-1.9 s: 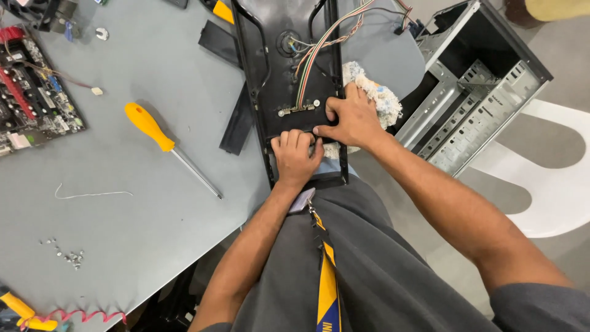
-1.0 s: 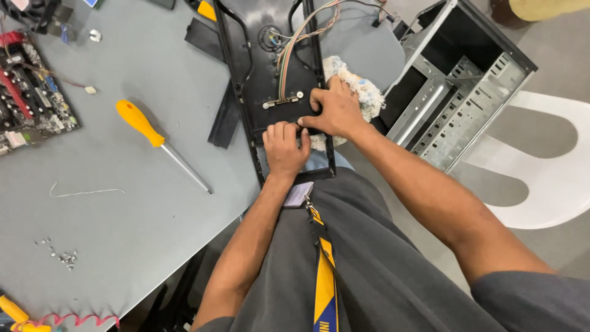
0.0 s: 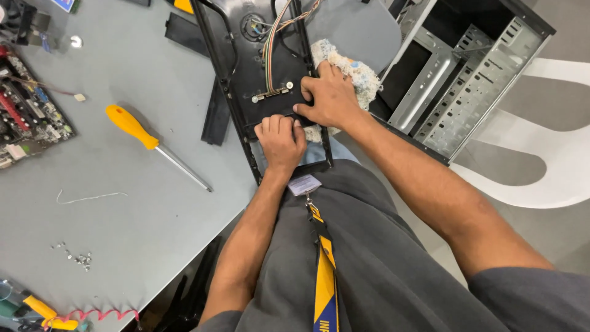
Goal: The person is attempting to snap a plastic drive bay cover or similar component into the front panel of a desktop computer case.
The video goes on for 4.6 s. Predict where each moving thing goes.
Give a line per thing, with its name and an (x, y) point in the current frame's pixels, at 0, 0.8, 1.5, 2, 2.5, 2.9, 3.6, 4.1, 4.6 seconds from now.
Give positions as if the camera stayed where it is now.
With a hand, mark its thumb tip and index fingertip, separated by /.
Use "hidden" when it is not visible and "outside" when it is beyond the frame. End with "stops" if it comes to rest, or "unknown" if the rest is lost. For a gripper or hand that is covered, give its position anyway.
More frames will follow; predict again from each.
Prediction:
small black drive bay cover: (275, 121) (258, 147) (262, 149) (448, 22) (341, 89) (284, 124) (266, 126) stops
left hand: (296, 121)/(293, 127) (220, 145)/(233, 143) (231, 149)/(236, 143) (212, 154)/(216, 147) (227, 146)/(225, 138) (233, 137)/(236, 131) (251, 138)/(244, 126) stops
right hand: (296, 109)/(312, 100) (297, 100)/(296, 97) (283, 153)/(268, 143) (430, 30)/(447, 3) unknown

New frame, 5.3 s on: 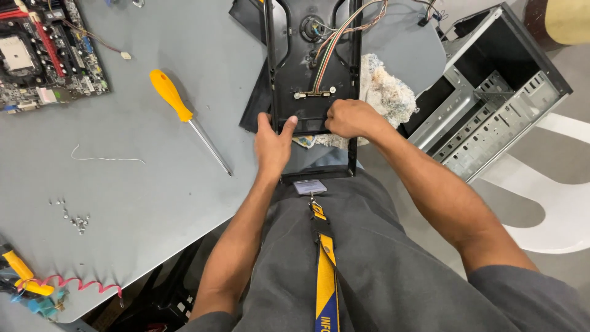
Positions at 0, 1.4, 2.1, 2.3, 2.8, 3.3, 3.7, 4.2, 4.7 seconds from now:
left hand: (292, 116)/(274, 119) (279, 122)/(280, 128) (283, 122)/(276, 122) (289, 118)/(286, 121) (290, 110)/(301, 108) (282, 113)/(293, 117) (289, 128)/(288, 124) (298, 121)/(298, 120) (286, 116)/(291, 125)
right hand: (327, 122)/(332, 127) (327, 122)/(333, 121) (327, 127)/(334, 134) (333, 118)/(333, 128) (346, 113)/(339, 117) (350, 117)/(336, 118) (345, 115)/(345, 117) (347, 112)/(347, 120) (346, 117)/(356, 98)

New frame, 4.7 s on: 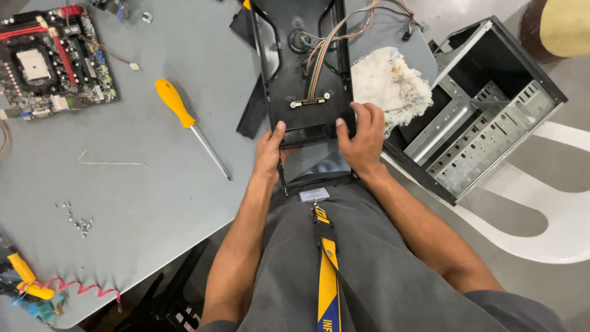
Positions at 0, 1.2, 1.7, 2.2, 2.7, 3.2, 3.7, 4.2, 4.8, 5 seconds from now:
black computer front panel: (305, 72) (327, 68) (343, 72) (348, 78) (347, 80) (346, 78) (346, 82) (347, 81) stops
small black drive bay cover: (305, 134) (386, 122) (417, 117) (351, 130) (349, 138) (323, 122) (315, 127) (322, 131) stops
left hand: (284, 121)/(289, 129) (321, 136)/(311, 102) (359, 157)/(356, 127) (289, 143)/(271, 124) (282, 142)/(266, 124) (282, 143)/(267, 126) (285, 144)/(271, 128) (296, 127)/(277, 110) (312, 128)/(302, 116) (312, 128)/(301, 116)
right hand: (341, 121)/(351, 103) (396, 108)/(411, 85) (433, 125)/(442, 115) (355, 135)/(358, 117) (356, 150)/(356, 132) (322, 140)/(329, 121) (310, 144)/(316, 121) (355, 137)/(356, 137) (335, 146)/(337, 148) (337, 146)/(337, 153)

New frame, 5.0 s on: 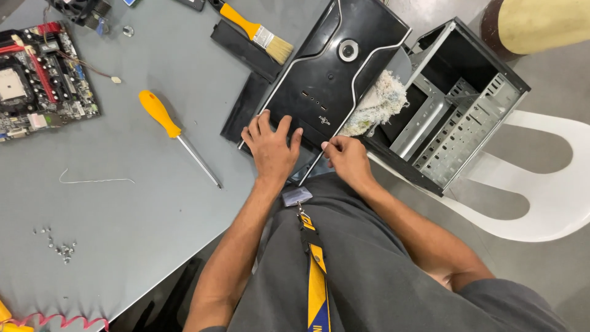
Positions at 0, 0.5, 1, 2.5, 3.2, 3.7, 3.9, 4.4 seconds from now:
left hand: (300, 129)/(288, 119) (306, 131)/(282, 109) (298, 133)/(281, 109) (296, 119)/(291, 116) (294, 116)/(295, 115) (294, 116)/(293, 117) (294, 117)/(291, 118) (301, 118)/(292, 119)
right hand: (324, 145)/(325, 153) (326, 144)/(327, 145) (330, 129)/(333, 132) (335, 133)/(337, 129) (336, 131)/(338, 131) (335, 129)/(338, 130) (335, 128)/(337, 131) (329, 130)/(339, 134)

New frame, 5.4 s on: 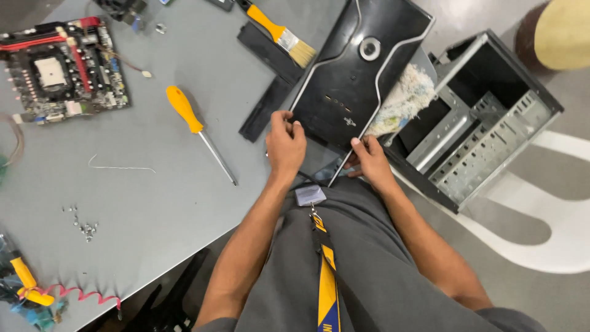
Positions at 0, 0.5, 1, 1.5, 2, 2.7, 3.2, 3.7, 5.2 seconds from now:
black drive bay cover with short white label: (265, 109) (261, 106) (311, 150) stops
left hand: (293, 124)/(290, 118) (273, 122)/(255, 109) (315, 160)/(311, 145) (280, 138)/(277, 128) (275, 138)/(276, 128) (288, 138)/(279, 126) (290, 137)/(280, 126) (287, 131)/(280, 131) (271, 53)/(239, 47)
right hand: (353, 139)/(353, 148) (357, 147)/(359, 146) (320, 171)/(324, 140) (319, 163)/(322, 140) (318, 164)/(322, 140) (316, 161)/(319, 139) (358, 146)/(358, 145) (340, 160)/(346, 160) (343, 160)/(347, 160)

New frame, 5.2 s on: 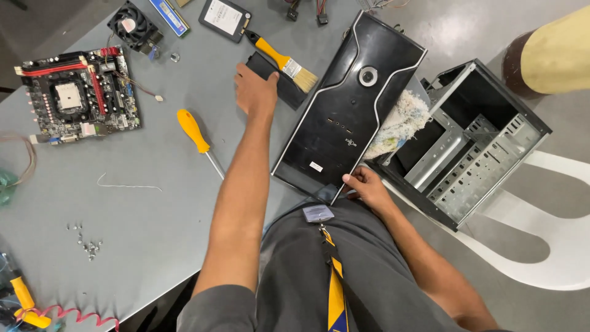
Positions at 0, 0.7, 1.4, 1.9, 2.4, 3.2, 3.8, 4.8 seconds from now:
black drive bay cover with long white label: (276, 80) (300, 151) (307, 182) (303, 184) (304, 184) (307, 183) stops
left hand: (275, 74)/(245, 69) (283, 131)/(279, 130) (266, 172)/(269, 165) (266, 175)/(270, 168) (272, 175)/(272, 170) (285, 172)/(275, 163) stops
right hand: (343, 176)/(347, 175) (346, 168)/(340, 171) (316, 196)/(326, 174) (309, 199)/(320, 181) (311, 197)/(318, 178) (340, 196)/(341, 195) (333, 194)/(337, 189) (333, 192)/(336, 193)

